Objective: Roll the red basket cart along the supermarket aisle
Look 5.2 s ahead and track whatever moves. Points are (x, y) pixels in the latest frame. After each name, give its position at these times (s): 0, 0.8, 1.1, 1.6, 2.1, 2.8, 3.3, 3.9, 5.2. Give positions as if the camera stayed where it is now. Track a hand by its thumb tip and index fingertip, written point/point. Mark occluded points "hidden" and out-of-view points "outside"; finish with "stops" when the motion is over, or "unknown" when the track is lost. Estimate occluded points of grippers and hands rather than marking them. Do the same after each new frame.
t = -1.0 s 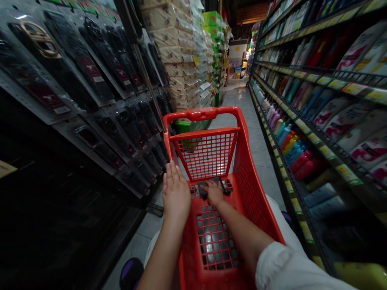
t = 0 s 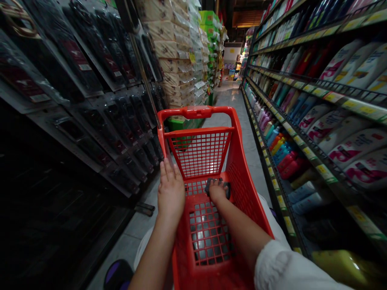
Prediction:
dark gray cleaning cloth: (218, 188) (212, 187) (198, 197) (194, 196) (216, 191) (202, 214) (216, 204) (208, 205) (203, 204)
left hand: (174, 181)/(176, 164) (174, 184)/(175, 167) (174, 184)/(176, 167) (177, 183)/(177, 167) (175, 191)/(171, 170) (174, 192)/(169, 170) (175, 191)/(170, 170) (175, 191)/(170, 170) (171, 188)/(170, 163)
right hand: (211, 189)/(211, 181) (208, 194)/(203, 181) (199, 209)/(185, 202) (188, 211)/(179, 198) (210, 193)/(206, 185) (195, 224)/(189, 206) (202, 205)/(203, 191) (198, 215)/(198, 196) (198, 216)/(192, 198)

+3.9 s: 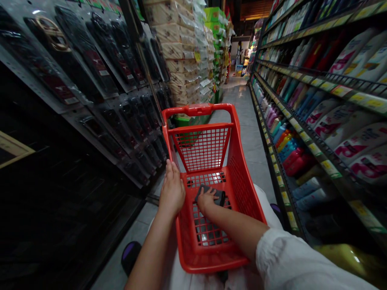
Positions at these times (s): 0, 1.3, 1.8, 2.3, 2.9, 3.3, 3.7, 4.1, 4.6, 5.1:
red plastic basket cart: (211, 185) (210, 178) (211, 178) (211, 179) (209, 177) (209, 177) (210, 177) (210, 175) (210, 177) (210, 180)
dark gray cleaning cloth: (210, 196) (206, 194) (201, 194) (187, 190) (182, 170) (182, 171) (186, 198) (185, 190) (185, 179) (174, 162)
left hand: (180, 179)/(175, 161) (176, 177)/(175, 155) (177, 178)/(176, 156) (178, 171)/(174, 155) (174, 166)/(170, 157) (174, 166)/(170, 157) (175, 166)/(171, 157) (175, 166)/(169, 157) (174, 166)/(171, 158) (172, 169)/(174, 164)
right hand: (201, 204)/(202, 188) (201, 204)/(196, 189) (200, 205)/(191, 191) (184, 187)/(179, 181) (179, 174)/(176, 166) (178, 174)/(175, 167) (180, 193)/(180, 190) unknown

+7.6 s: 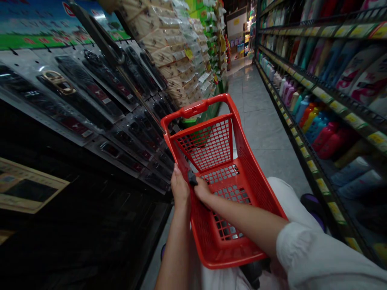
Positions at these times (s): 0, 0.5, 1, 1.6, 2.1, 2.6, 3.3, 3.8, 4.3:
red plastic basket cart: hidden (217, 181) (216, 181) (219, 179) (218, 173) (224, 178) (220, 174) (219, 174) (225, 176)
dark gray cleaning cloth: (193, 180) (188, 166) (198, 191) (206, 222) (203, 239) (204, 254) (203, 235) (224, 236) (241, 217)
right hand: (190, 184)/(184, 177) (188, 171)/(183, 167) (193, 190)/(191, 191) (207, 226)/(196, 221) (214, 242)/(206, 252) (208, 259)/(200, 269) (210, 239)/(205, 244) (225, 240)/(219, 247) (243, 211)/(240, 217)

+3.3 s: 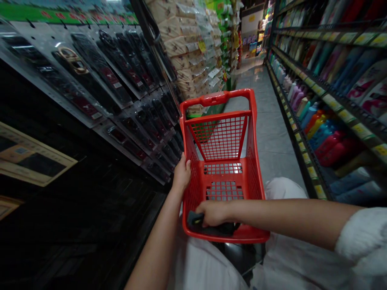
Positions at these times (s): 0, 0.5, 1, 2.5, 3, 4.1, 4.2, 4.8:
red plastic basket cart: (223, 169) (223, 169) (228, 172) (229, 170) (226, 172) (218, 173) (217, 173) (215, 175)
dark gray cleaning cloth: (203, 224) (223, 227) (240, 211) (221, 183) (221, 190) (241, 210) (246, 215) (233, 177)
left hand: (189, 160)/(187, 150) (187, 163)/(184, 151) (192, 171)/(190, 151) (196, 173)/(195, 153) (196, 175)/(193, 156) (209, 179)/(211, 176) (210, 179)/(212, 177) (212, 181)/(215, 179)
right hand: (210, 228)/(204, 232) (225, 230)/(218, 236) (243, 206)/(240, 211) (215, 188)/(209, 181) (224, 199)/(211, 191) (251, 218)/(239, 217) (252, 223)/(242, 221) (234, 184)/(224, 178)

